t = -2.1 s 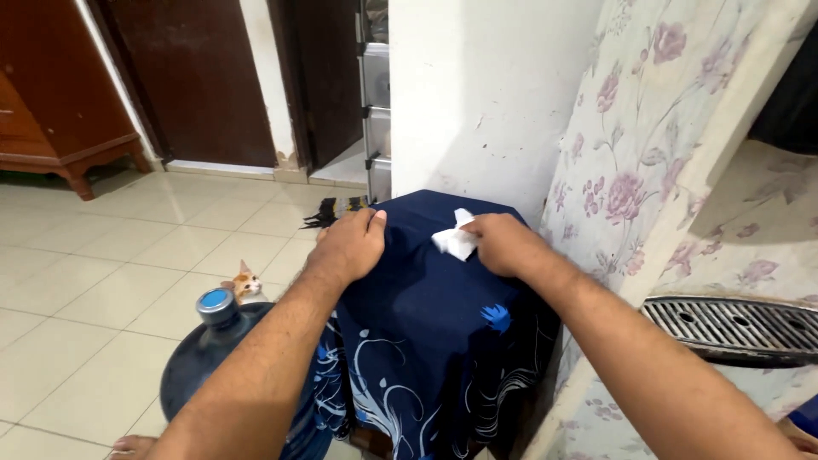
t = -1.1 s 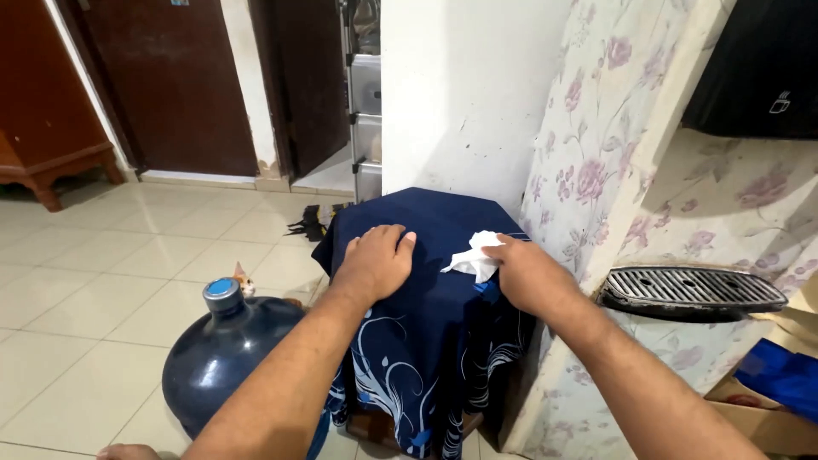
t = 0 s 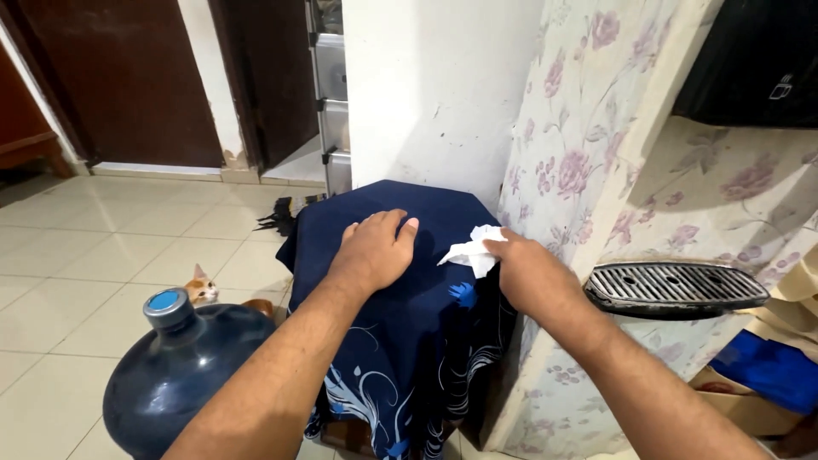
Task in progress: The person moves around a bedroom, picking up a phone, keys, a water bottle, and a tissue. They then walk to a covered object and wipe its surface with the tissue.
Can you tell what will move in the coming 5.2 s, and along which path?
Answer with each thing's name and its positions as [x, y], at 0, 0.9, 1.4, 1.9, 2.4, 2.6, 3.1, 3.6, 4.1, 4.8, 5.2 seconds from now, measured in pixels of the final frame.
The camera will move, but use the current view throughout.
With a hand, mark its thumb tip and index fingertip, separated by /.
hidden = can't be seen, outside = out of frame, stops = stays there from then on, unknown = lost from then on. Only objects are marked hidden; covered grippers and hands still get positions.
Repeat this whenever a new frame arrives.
crumpled white tissue: [474, 252] [392, 204] [410, 197] [385, 223] [460, 245] [411, 253] [390, 256] [456, 260] [383, 257] [435, 272] [404, 231]
left hand: [413, 218]/[404, 214] [356, 204]/[349, 205] [362, 202]/[353, 197] [367, 205]/[357, 194] [373, 244]/[363, 229] [357, 243]/[349, 232] [343, 246]/[338, 236] [356, 232]/[356, 230] [372, 240]/[376, 233] [371, 233]/[368, 225] [342, 190]/[344, 190]
right hand: [514, 261]/[480, 252] [414, 210]/[412, 208] [429, 198]/[417, 192] [400, 218]/[386, 217] [488, 244]/[466, 239] [440, 253]/[417, 246] [424, 253]/[398, 247] [487, 270]/[456, 259] [383, 292]/[380, 281] [452, 279]/[439, 268] [343, 251]/[337, 247]

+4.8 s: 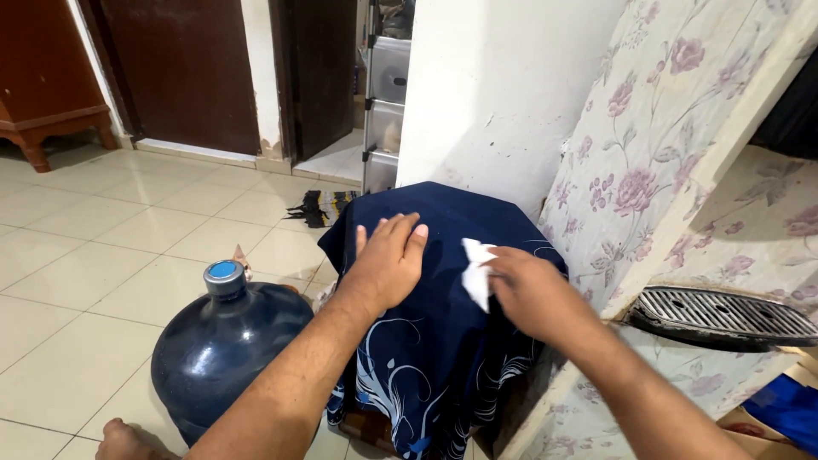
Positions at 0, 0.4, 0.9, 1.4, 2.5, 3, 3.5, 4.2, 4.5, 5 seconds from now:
crumpled white tissue: [478, 271] [446, 231] [419, 196] [470, 199] [479, 198] [365, 192] [486, 205] [392, 196] [435, 209] [472, 215]
left hand: [424, 226]/[416, 219] [402, 182]/[397, 183] [405, 195]/[390, 189] [415, 190]/[404, 189] [413, 190]/[399, 191] [403, 183]/[388, 181] [419, 206]/[403, 194] [403, 193]/[394, 194] [411, 193]/[401, 207] [415, 199]/[404, 209]
right hand: [495, 279]/[482, 268] [390, 241]/[383, 238] [433, 197]/[424, 194] [479, 197]/[476, 189] [491, 200]/[487, 197] [396, 203]/[387, 196] [497, 214]/[489, 206] [406, 215]/[391, 210] [455, 212]/[443, 209] [489, 217]/[479, 215]

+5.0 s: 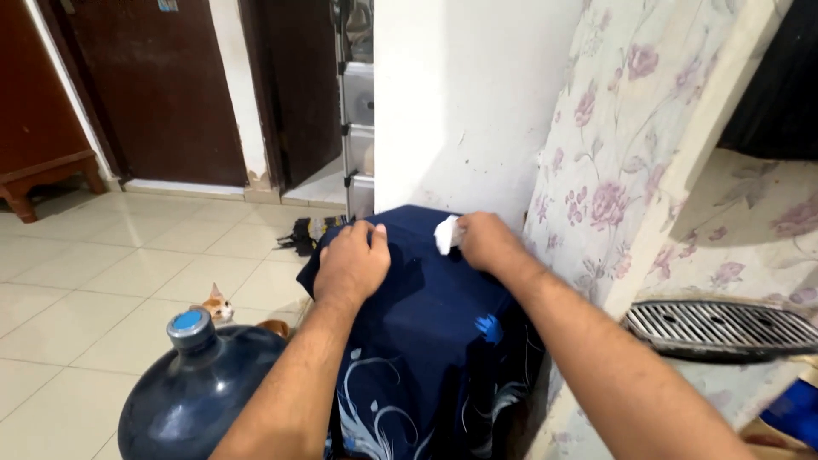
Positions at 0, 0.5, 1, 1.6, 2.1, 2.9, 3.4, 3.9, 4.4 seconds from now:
crumpled white tissue: [447, 234] [364, 216] [463, 227] [391, 224] [432, 231] [398, 226] [440, 217] [410, 239] [411, 234]
left hand: [382, 225]/[374, 235] [383, 222]/[372, 223] [385, 230]/[373, 232] [381, 222]/[370, 226] [382, 226]/[368, 226] [377, 218]/[364, 230] [372, 217]/[361, 227] [362, 235]/[354, 233] [374, 233]/[361, 226]
right hand: [464, 234]/[455, 232] [378, 236]/[373, 243] [479, 230]/[468, 232] [406, 229]/[398, 231] [454, 229]/[441, 230] [410, 225]/[401, 224] [453, 220]/[448, 215] [427, 240]/[418, 238] [435, 241]/[422, 237]

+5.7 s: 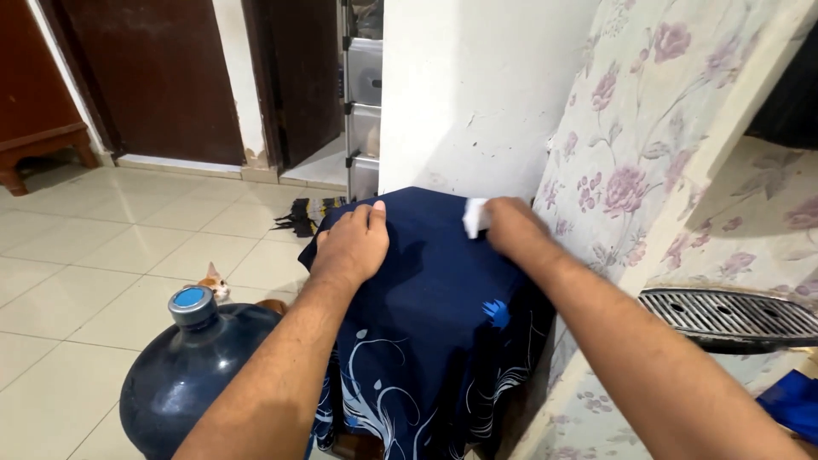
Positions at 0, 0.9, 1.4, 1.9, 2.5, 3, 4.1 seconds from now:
crumpled white tissue: [476, 216] [416, 218] [470, 240] [484, 241] [500, 243] hidden [348, 266]
left hand: [383, 202]/[373, 213] [388, 201]/[376, 204] [390, 201]/[380, 208] [393, 201]/[386, 201] [401, 211]/[388, 214] [393, 206]/[388, 200] [273, 203]/[327, 194]
right hand: [496, 228]/[487, 219] [439, 222]/[427, 219] [495, 250]/[478, 242] [393, 236]/[382, 233] [525, 252]/[504, 242] [405, 256]/[389, 249] [374, 266]/[353, 259]

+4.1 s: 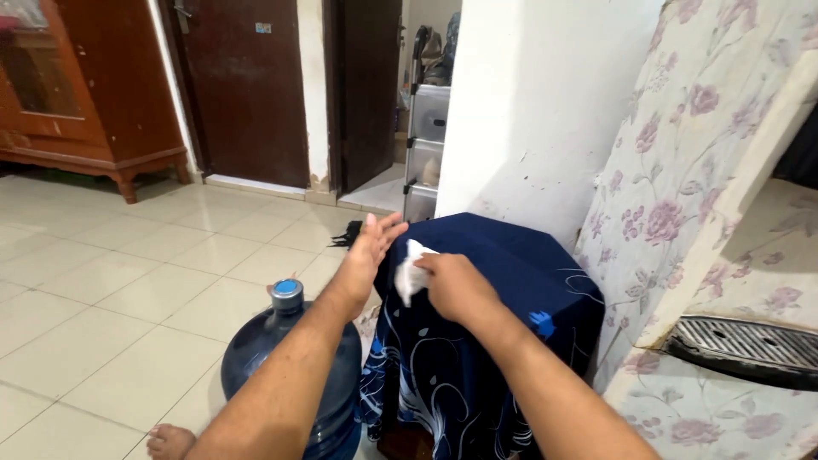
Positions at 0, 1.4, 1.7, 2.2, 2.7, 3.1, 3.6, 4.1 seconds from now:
crumpled white tissue: [412, 271] [387, 249] [454, 229] [437, 231] [404, 227] [541, 260] [431, 258] [530, 268]
left hand: [366, 211]/[401, 209] [377, 211]/[381, 212] [385, 208]/[389, 210] [373, 206]/[383, 206] [352, 210]/[363, 212] [420, 232]/[427, 231] [419, 244]/[417, 241] [448, 238]/[442, 236]
right hand: [434, 273]/[416, 266] [409, 249]/[394, 241] [478, 231]/[465, 225] [454, 229]/[443, 225] [433, 227]/[417, 223] [564, 268]/[546, 262] [453, 265]/[433, 257] [563, 281]/[533, 270]

